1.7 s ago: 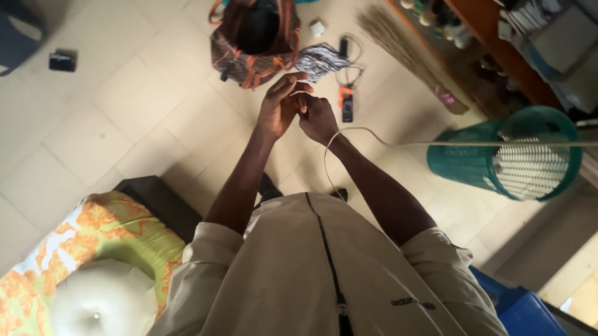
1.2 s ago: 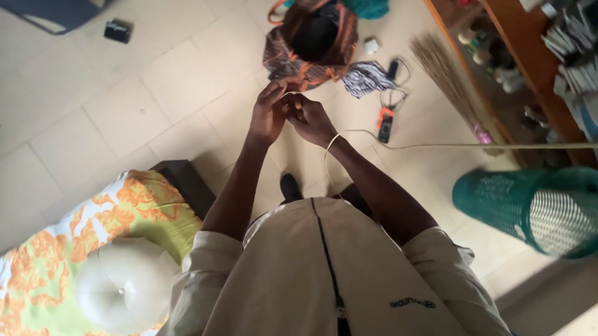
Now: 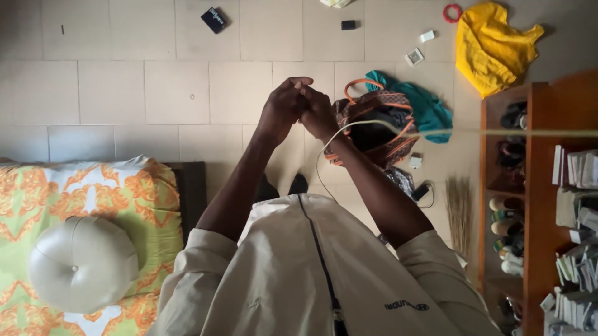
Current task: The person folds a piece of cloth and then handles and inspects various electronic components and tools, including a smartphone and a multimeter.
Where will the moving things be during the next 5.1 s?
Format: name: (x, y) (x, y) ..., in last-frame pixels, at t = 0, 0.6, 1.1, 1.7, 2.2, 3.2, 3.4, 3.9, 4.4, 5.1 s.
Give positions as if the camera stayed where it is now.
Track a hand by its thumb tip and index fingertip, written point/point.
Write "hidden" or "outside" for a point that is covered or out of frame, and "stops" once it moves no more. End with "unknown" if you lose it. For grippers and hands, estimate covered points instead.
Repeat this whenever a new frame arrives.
small black rectangular device: (349, 25) (349, 25) (349, 25) (349, 25) (349, 25) (349, 25) (349, 25) (349, 25) (350, 29) outside
left hand: (296, 83)/(310, 83) outside outside outside outside outside outside outside outside outside
right hand: (298, 97)/(294, 98) (287, 17)/outside outside outside outside outside outside (348, 24)/(354, 28) (345, 26)/(352, 35) outside

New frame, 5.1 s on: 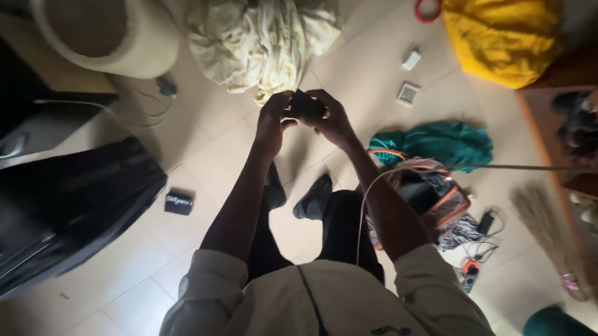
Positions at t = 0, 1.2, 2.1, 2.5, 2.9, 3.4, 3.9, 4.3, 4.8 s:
small black rectangular device: (306, 105) (320, 227) outside outside outside outside outside outside outside
left hand: (282, 96)/(291, 93) (294, 256)/(287, 217) outside outside outside outside outside outside outside
right hand: (302, 116)/(304, 95) (341, 240)/(322, 192) outside outside outside outside outside outside outside

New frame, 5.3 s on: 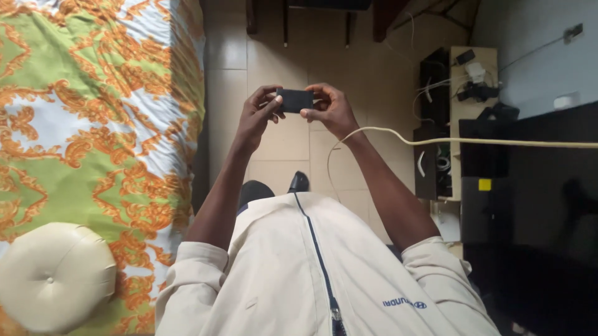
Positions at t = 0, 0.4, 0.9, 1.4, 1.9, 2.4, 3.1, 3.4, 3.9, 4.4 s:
small black rectangular device: (296, 101) (311, 67) outside outside outside outside outside outside outside outside
left hand: (280, 102)/(282, 92) (298, 64)/(298, 57) outside outside outside outside outside outside outside outside
right hand: (301, 114)/(306, 93) (316, 79)/(321, 59) outside outside outside outside outside outside outside outside

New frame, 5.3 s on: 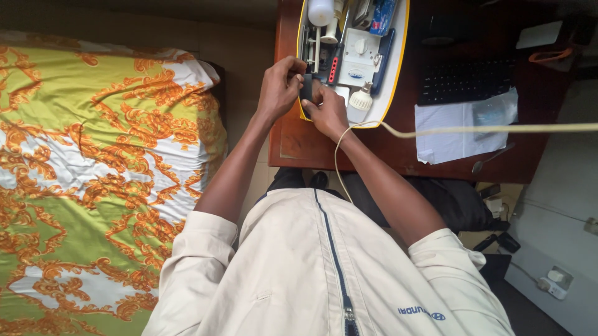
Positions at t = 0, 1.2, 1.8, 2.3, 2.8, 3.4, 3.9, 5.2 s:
left hand: (297, 75)/(302, 66) (302, 76)/(310, 68) (344, 101)/(352, 96) (374, 179)/(384, 177) (376, 229)/(388, 230) (368, 272)/(376, 280) (350, 335)/outside outside
right hand: (303, 102)/(319, 103) (328, 95)/(331, 96) (357, 117)/(356, 117) (381, 189)/(379, 191) (386, 240)/(383, 240) (365, 290)/(364, 286) outside outside

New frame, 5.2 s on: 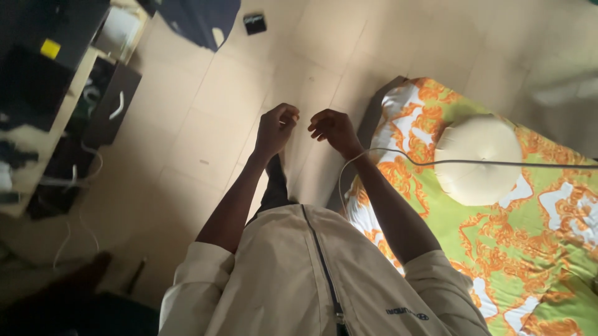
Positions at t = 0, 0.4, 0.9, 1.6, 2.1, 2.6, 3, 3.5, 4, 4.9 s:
black RouterBoard box with white lettering: (254, 23) (254, 23) (254, 23) (254, 23) (254, 23) (254, 23) (254, 23) (254, 23) (258, 24) outside
left hand: (294, 118)/(297, 113) (268, 45)/(272, 40) (249, 4)/(251, 0) outside outside outside (264, 22)/(261, 19) (256, 40)/(246, 40) (260, 39)/(250, 36) outside
right hand: (317, 122)/(312, 121) (298, 52)/(293, 49) (279, 4)/(276, 3) outside outside outside outside/(273, 2) (271, 30)/(272, 30) (265, 30)/(267, 30) outside

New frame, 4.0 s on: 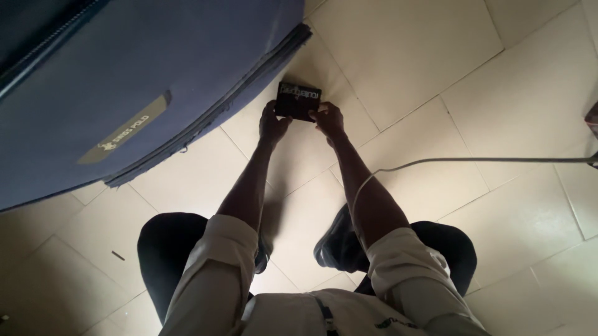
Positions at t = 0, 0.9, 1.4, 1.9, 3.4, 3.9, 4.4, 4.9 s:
black RouterBoard box with white lettering: (298, 102) outside hidden hidden hidden hidden hidden hidden
left hand: (291, 117)/(278, 99) outside/(379, 266) unknown
right hand: (309, 111)/(314, 107) (462, 293)/(478, 216) unknown

